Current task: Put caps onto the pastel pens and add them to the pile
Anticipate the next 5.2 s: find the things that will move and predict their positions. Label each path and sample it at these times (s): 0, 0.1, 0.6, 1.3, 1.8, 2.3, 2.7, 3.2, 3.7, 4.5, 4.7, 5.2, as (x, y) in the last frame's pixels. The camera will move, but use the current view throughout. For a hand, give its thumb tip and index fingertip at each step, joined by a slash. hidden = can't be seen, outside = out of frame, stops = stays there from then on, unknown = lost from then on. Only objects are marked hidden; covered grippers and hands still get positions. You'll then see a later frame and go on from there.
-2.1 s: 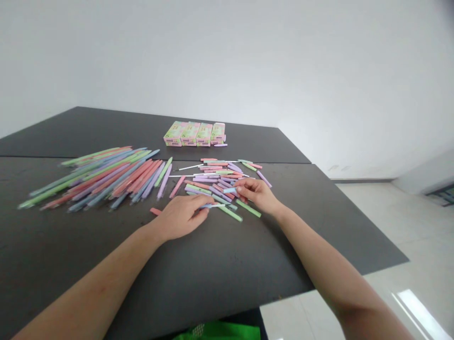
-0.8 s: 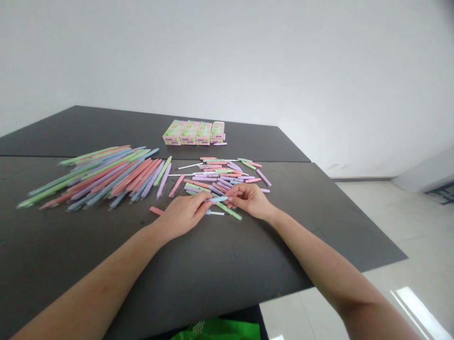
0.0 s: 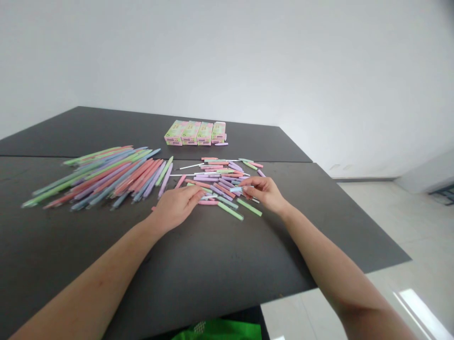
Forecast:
light blue pen cap: (237, 190) (236, 191) (232, 194) (222, 199) (221, 200) (223, 201) (227, 197) (227, 196) (224, 197) stops
left hand: (203, 193)/(202, 197) (204, 193)/(203, 196) (206, 195)/(208, 196) (211, 204)/(217, 199) stops
right hand: (242, 189)/(240, 189) (242, 190)/(238, 190) (237, 194)/(234, 193) (227, 201)/(225, 198) (227, 200)/(224, 199) (227, 195)/(235, 211) (231, 201)/(230, 199) (232, 199)/(230, 196) (232, 193)/(236, 205) (230, 199)/(231, 202) (230, 198)/(232, 205) (229, 195)/(235, 208)

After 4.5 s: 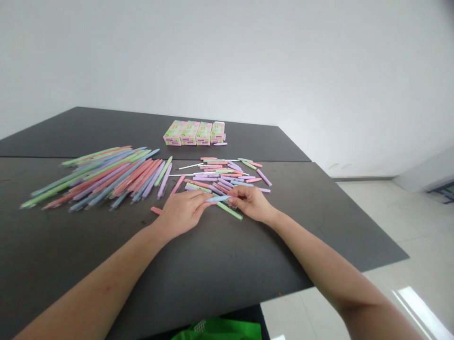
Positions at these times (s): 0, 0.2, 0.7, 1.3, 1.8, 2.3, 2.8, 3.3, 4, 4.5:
right hand: (229, 199)/(229, 203) (228, 198)/(230, 205) (228, 195)/(234, 208) (225, 203)/(223, 205) (225, 204)/(223, 207) (226, 201)/(224, 208) (227, 203)/(221, 198) (226, 201)/(225, 199) stops

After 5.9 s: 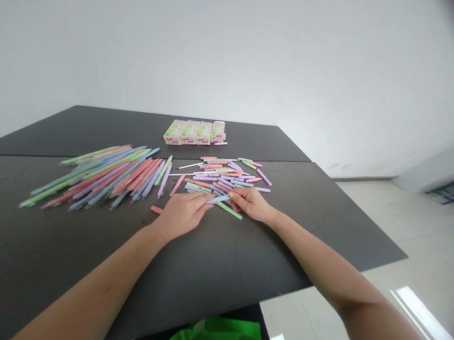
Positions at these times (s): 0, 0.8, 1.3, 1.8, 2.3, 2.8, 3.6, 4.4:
right hand: (229, 195)/(232, 209) (227, 200)/(225, 202) (227, 196)/(229, 208) (228, 198)/(229, 202) (227, 198)/(228, 203) (228, 196)/(232, 208) (230, 199)/(229, 202) (230, 199)/(227, 196)

